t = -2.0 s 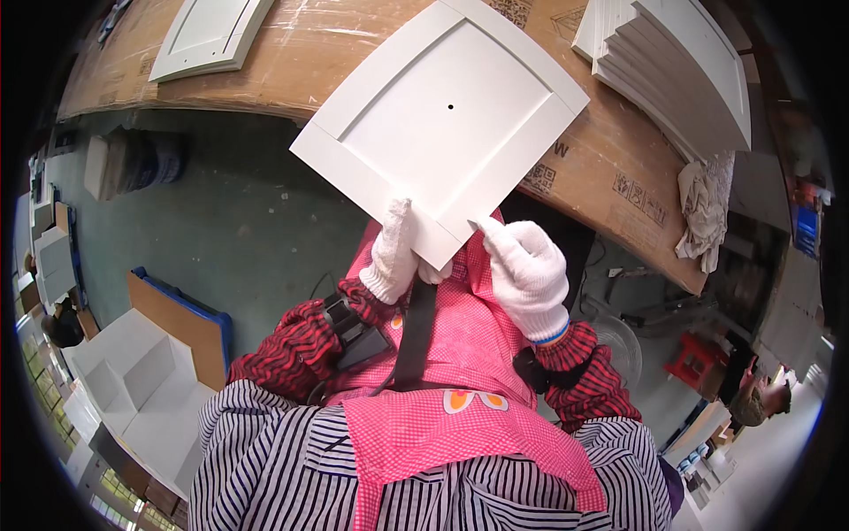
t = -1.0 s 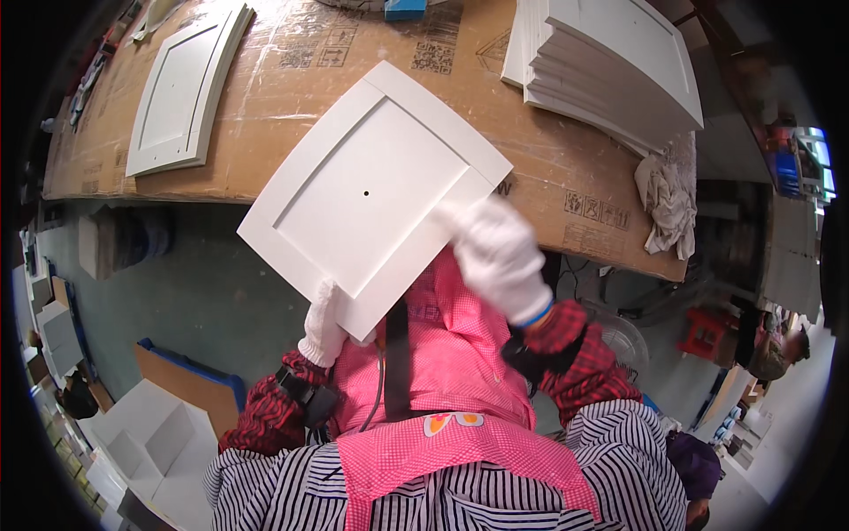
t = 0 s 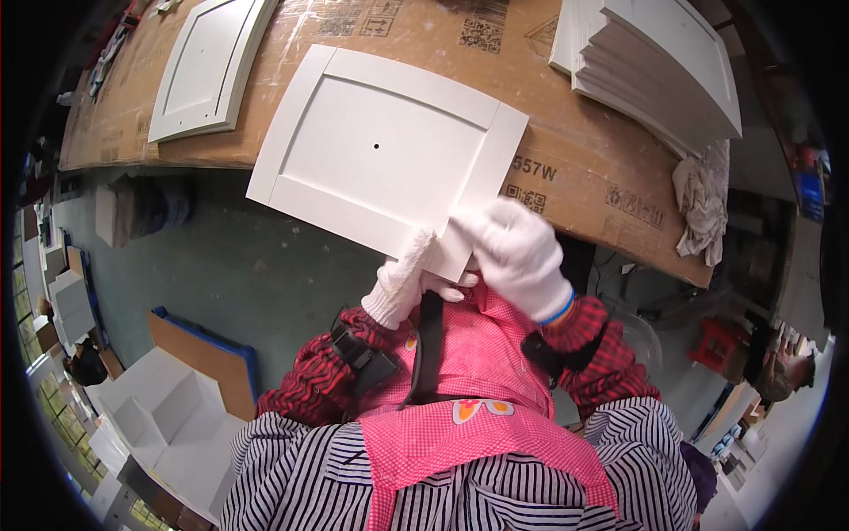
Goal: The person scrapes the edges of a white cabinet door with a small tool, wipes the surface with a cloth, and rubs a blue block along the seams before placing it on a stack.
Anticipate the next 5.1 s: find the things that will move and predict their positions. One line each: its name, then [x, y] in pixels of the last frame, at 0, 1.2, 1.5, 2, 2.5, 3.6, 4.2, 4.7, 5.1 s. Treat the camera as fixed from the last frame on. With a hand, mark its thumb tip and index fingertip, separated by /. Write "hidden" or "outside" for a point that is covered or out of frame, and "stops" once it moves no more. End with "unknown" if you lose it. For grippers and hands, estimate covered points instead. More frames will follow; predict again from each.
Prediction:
small thin scraper tool: [452, 219] hidden hidden [519, 103] [436, 273] [442, 241] [469, 197] [491, 161] [511, 135]
left hand: [423, 228]/[455, 234] [412, 229]/[451, 244] [417, 228]/[457, 248] [419, 234]/[453, 251] [403, 210]/[451, 201] [397, 208]/[432, 206] [410, 206]/[448, 199] [407, 204]/[444, 199] [381, 218]/[428, 217]
right hand: [475, 236]/[457, 211] [484, 224]/[461, 211] [501, 175]/[483, 154] [533, 127]/[523, 101] [465, 293]/[444, 270] [477, 251]/[450, 224] [458, 278]/[438, 256] [511, 183]/[495, 161] [505, 181]/[492, 158]

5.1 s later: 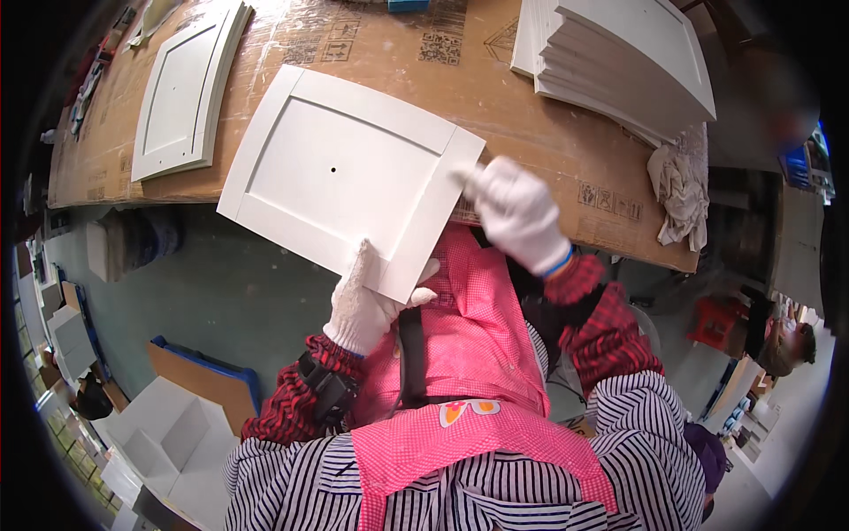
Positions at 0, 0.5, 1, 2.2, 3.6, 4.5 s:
white cabinet door: [340, 174] [340, 172] [337, 176] [376, 155] [375, 153] [371, 188]
small thin scraper tool: [475, 147] [496, 115] hidden hidden hidden [525, 175]
left hand: [358, 239]/[404, 233] [359, 236]/[401, 230] [354, 238]/[397, 232] [363, 253]/[404, 261] [331, 224]/[381, 203] [258, 254]/[309, 232]
right hand: [472, 193]/[457, 172] [500, 136]/[494, 116] [484, 154]/[471, 134] [405, 259]/[387, 238] [445, 216]/[426, 200] [517, 201]/[518, 183]

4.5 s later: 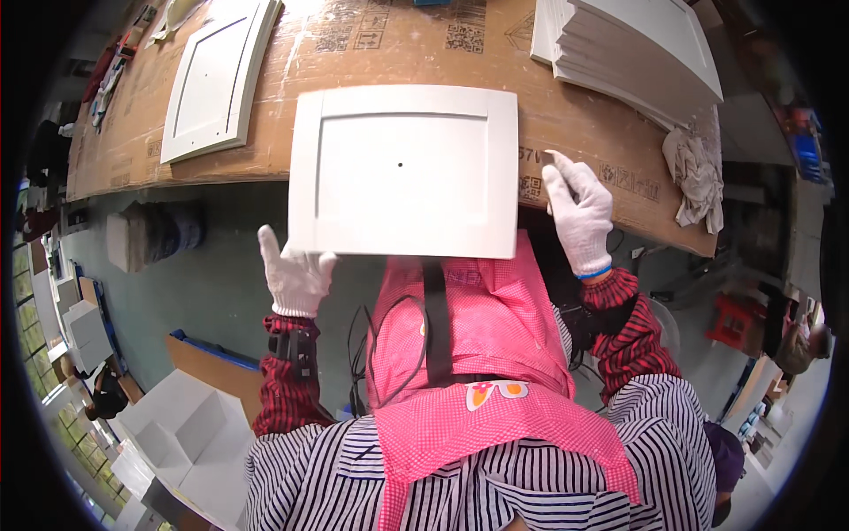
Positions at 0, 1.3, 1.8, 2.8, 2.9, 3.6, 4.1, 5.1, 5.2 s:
white cabinet door: [401, 169] [391, 164] [389, 162] [390, 156] [389, 157] [387, 156] [390, 148] [392, 142] [395, 141]
small thin scraper tool: [548, 154] [471, 185] [487, 158] [516, 112] [516, 113] [512, 110] [502, 129] [474, 224] [475, 210]
left hand: [288, 231]/[339, 212] [420, 215]/[468, 224] [418, 211]/[462, 213] [419, 208]/[461, 206] [419, 208]/[461, 206] [420, 206]/[461, 205] [423, 198]/[466, 199] [423, 195]/[455, 190] [432, 191]/[460, 191]
right hand: [541, 178]/[541, 162] [496, 181]/[476, 165] [495, 184]/[474, 164] [528, 132]/[514, 117] [529, 131]/[516, 117] [523, 122]/[515, 109] [519, 148]/[503, 125] [495, 240]/[477, 218] [494, 230]/[477, 203]

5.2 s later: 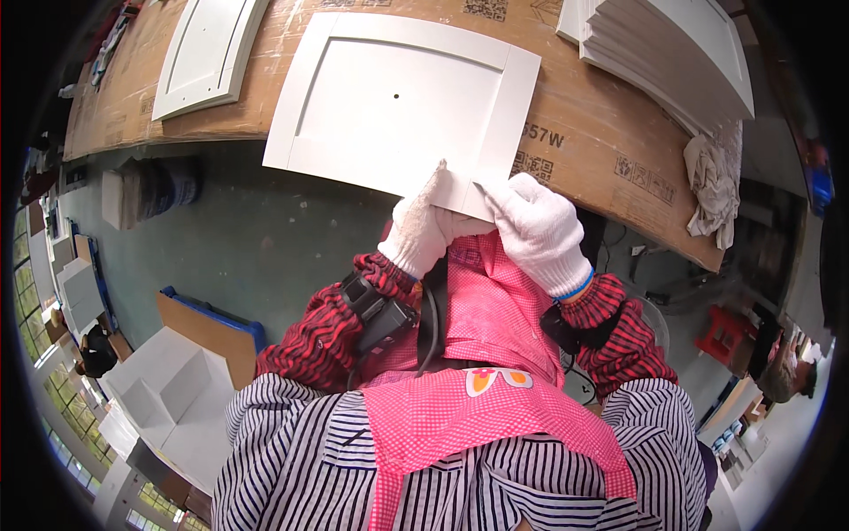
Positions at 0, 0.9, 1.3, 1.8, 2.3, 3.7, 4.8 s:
white cabinet door: [399, 105] [398, 106] [398, 106] [399, 105] [400, 105] [379, 106] [423, 117]
small thin scraper tool: [479, 187] [468, 214] [474, 196] [468, 209] [467, 215] [532, 71] hidden
left hand: [435, 162]/[465, 165] [435, 162]/[469, 164] [433, 164]/[463, 166] [437, 164]/[470, 168] [438, 164]/[470, 169] [417, 195]/[414, 175] [317, 163]/[271, 153]
right hand: [498, 211]/[482, 179] [487, 229]/[470, 204] [497, 212]/[477, 188] [491, 226]/[473, 202] [490, 231]/[471, 208] [541, 87]/[538, 69] [535, 144]/[532, 116]

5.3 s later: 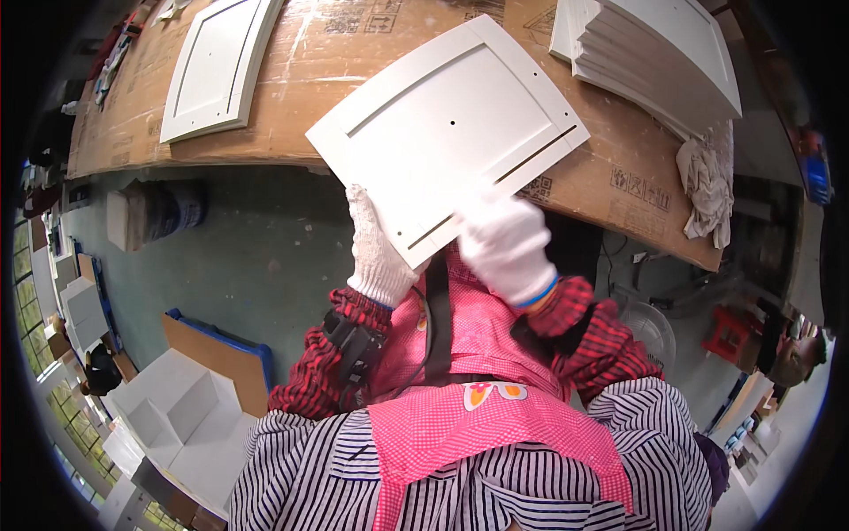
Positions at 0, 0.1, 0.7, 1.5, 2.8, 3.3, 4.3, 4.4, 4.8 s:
white cabinet door: [448, 130] [454, 129] [451, 128] [425, 136] [424, 123] stops
small thin scraper tool: hidden [544, 126] [540, 147] [535, 176] [479, 241] [482, 245] [476, 223] [474, 223] [481, 219]
left hand: [353, 183]/[406, 166] [356, 181]/[409, 164] [383, 192]/[388, 175] [304, 241]/[385, 200] [418, 191]/[461, 186] [424, 192]/[468, 190] [436, 192]/[470, 192] stops
right hand: [477, 211]/[465, 191] [549, 150]/[542, 130] [442, 254]/[432, 243] [538, 200]/[537, 177] [491, 257]/[481, 231] [492, 265]/[482, 238] [484, 245]/[479, 216] [484, 245]/[477, 217] [490, 237]/[481, 214]

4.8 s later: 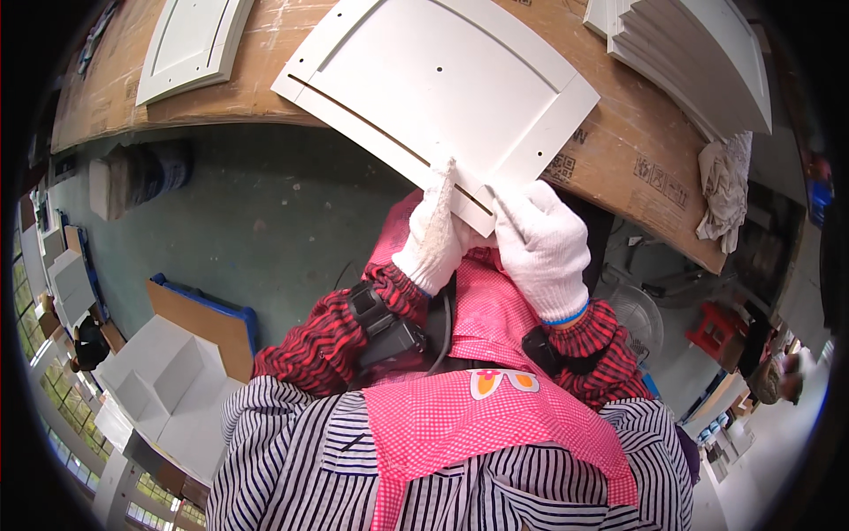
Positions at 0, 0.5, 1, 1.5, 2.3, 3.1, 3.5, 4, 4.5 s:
white cabinet door: [439, 82] [438, 82] [442, 77] [439, 79] [440, 78] [445, 76] [445, 76] [442, 79] [424, 98]
small thin scraper tool: [492, 194] [485, 207] [484, 201] [486, 204] [473, 211] [484, 202] [481, 206] [469, 216] [563, 133]
left hand: [446, 163]/[472, 162] [443, 158]/[470, 155] [454, 150]/[478, 154] [447, 154]/[479, 155] [451, 153]/[477, 153] [453, 153]/[472, 153] [447, 152]/[469, 153] [447, 154]/[474, 150] [405, 175]/[463, 195]
right hand: [500, 215]/[492, 188] [497, 218]/[487, 191] [499, 219]/[489, 191] [501, 221]/[491, 193] [489, 229]/[477, 202] [493, 222]/[490, 195] [496, 223]/[486, 197] [488, 240]/[473, 210] [566, 161]/[561, 137]

